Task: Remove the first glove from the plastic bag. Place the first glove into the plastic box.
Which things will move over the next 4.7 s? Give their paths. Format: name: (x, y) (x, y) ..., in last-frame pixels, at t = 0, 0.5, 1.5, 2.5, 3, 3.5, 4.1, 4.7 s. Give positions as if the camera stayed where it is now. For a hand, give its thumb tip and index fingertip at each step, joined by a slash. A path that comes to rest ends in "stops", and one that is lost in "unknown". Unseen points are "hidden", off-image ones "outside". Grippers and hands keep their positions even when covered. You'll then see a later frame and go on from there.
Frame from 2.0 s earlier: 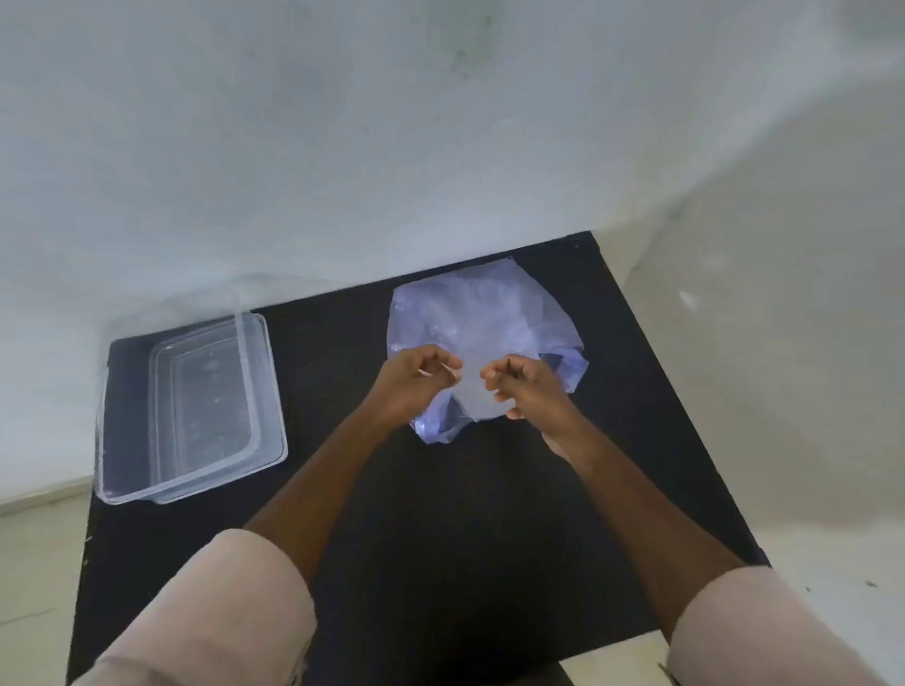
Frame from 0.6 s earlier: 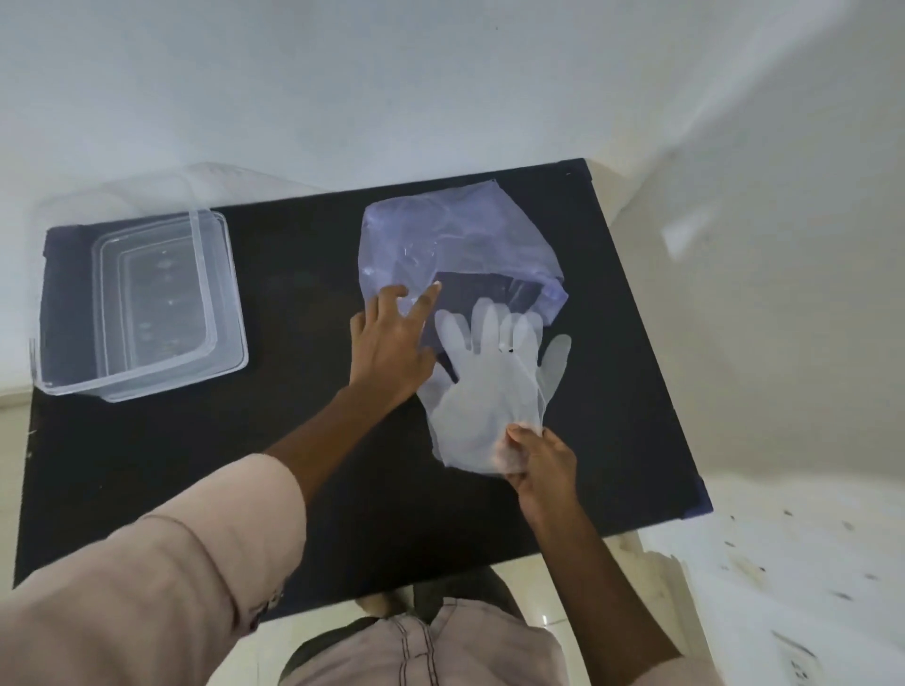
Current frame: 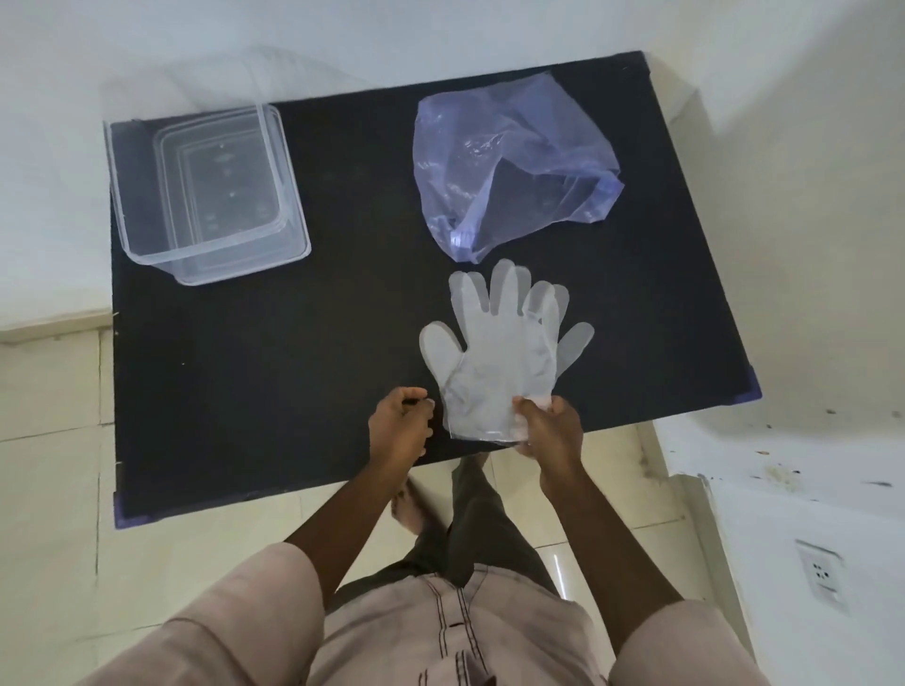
clear disposable plastic glove: (505, 356) (504, 359) (505, 341) (543, 325) (573, 316) (532, 252) (407, 247) (385, 135)
clear disposable plastic glove: (499, 361) (496, 365) (482, 388) (487, 372) (497, 383) stops
left hand: (423, 400)/(424, 394) (445, 420)/(445, 431) (474, 441)/(464, 390) (470, 467)/(462, 399) (525, 260)/(504, 165) (477, 217)/(483, 220) (317, 167)/(334, 168) (341, 128)/(322, 100)
right hand: (515, 395)/(530, 400) (461, 434)/(487, 411) (510, 372)/(510, 381) (566, 269)/(571, 277) (560, 219)/(574, 236) (585, 276)/(654, 150) (472, 133)/(470, 142) (424, 13)/(419, 37)

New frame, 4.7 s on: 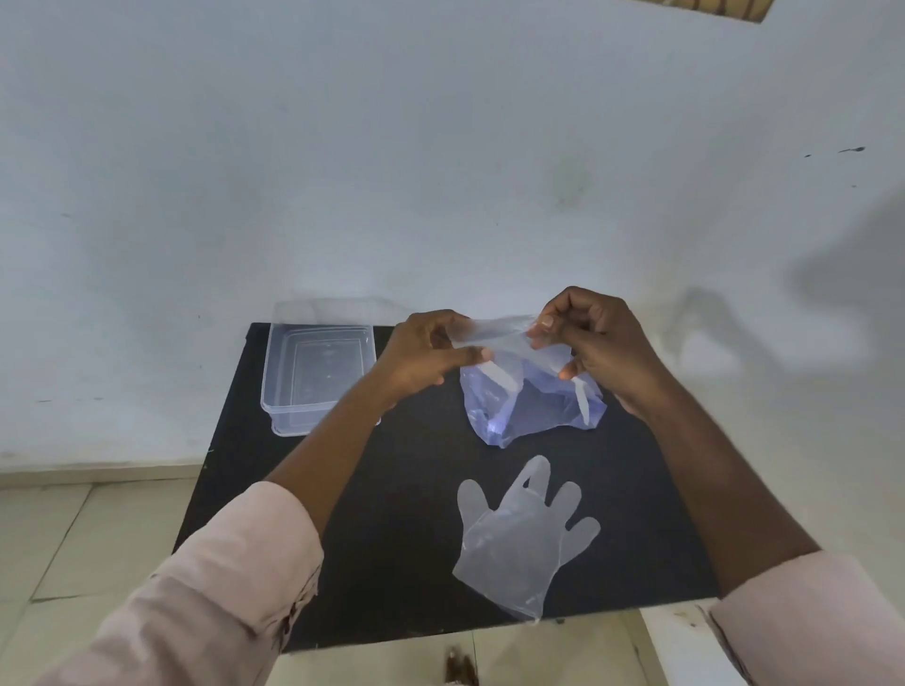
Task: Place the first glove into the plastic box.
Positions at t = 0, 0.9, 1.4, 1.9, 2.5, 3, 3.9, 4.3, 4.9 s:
clear disposable plastic glove: (509, 354) (524, 353) (523, 360) (484, 336) (366, 312) (321, 213) (326, 343) (327, 356) (331, 371)
left hand: (487, 348)/(474, 335) (494, 324)/(502, 318) (497, 303)/(502, 314) (450, 292)/(453, 301) (330, 259)/(336, 262) (286, 190)/(295, 198) (305, 377)/(303, 384) (311, 392)/(298, 394) (336, 315)/(336, 311)
right hand: (544, 316)/(542, 324) (570, 311)/(565, 319) (552, 308)/(549, 307) (502, 287)/(495, 293) (386, 253)/(383, 255) (355, 199)/(348, 205) (342, 366)/(343, 369) (337, 382)/(345, 387) (366, 312)/(360, 304)

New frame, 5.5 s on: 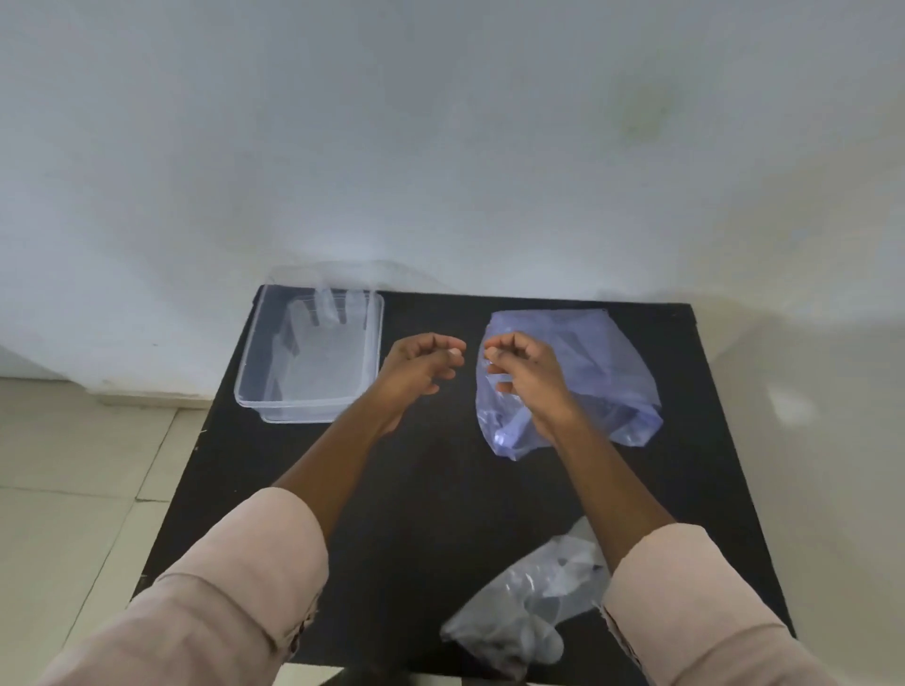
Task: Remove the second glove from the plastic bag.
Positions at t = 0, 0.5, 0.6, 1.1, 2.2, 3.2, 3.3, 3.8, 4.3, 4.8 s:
clear disposable plastic glove: (526, 601) (526, 601) (526, 601) (529, 585) (508, 527) (511, 548) (509, 543) (486, 511) (446, 433) (442, 377)
left hand: (455, 353)/(465, 348) (480, 509)/(489, 505) (481, 539)/(490, 537) (482, 637)/(490, 594) (468, 545)/(475, 550) (491, 653)/(506, 517) (496, 665)/(502, 522) (436, 511)/(445, 506) (390, 415)/(390, 415) (389, 325)/(400, 323)
right hand: (492, 347)/(482, 349) (531, 517)/(528, 516) (534, 565)/(542, 565) (521, 593)/(537, 595) (515, 612)/(528, 575) (536, 518)/(538, 522) (536, 514)/(540, 516) (525, 491)/(524, 493) (488, 384)/(482, 396) (479, 293)/(474, 304)

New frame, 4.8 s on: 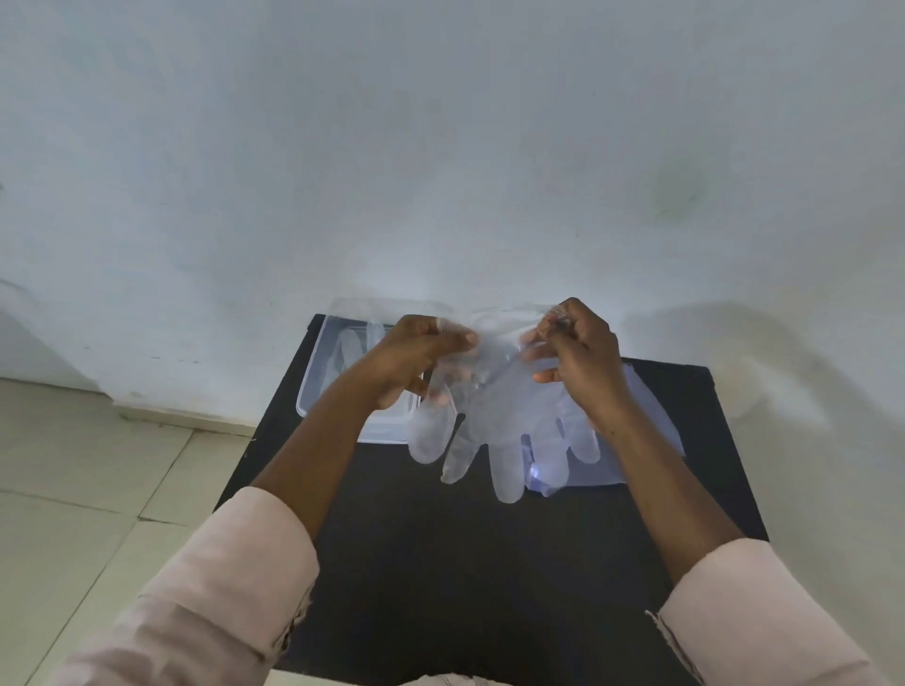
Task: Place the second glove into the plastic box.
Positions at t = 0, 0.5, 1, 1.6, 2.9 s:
clear disposable plastic glove: (502, 399) (465, 388) (427, 383) (375, 312) (367, 353)
left hand: (474, 344)/(478, 346) (428, 339)/(433, 345) (386, 319)/(398, 329) (352, 263)/(356, 265) (350, 372)/(349, 376)
right hand: (549, 326)/(545, 334) (510, 322)/(507, 328) (460, 323)/(455, 326) (403, 266)/(394, 270) (386, 372)/(384, 375)

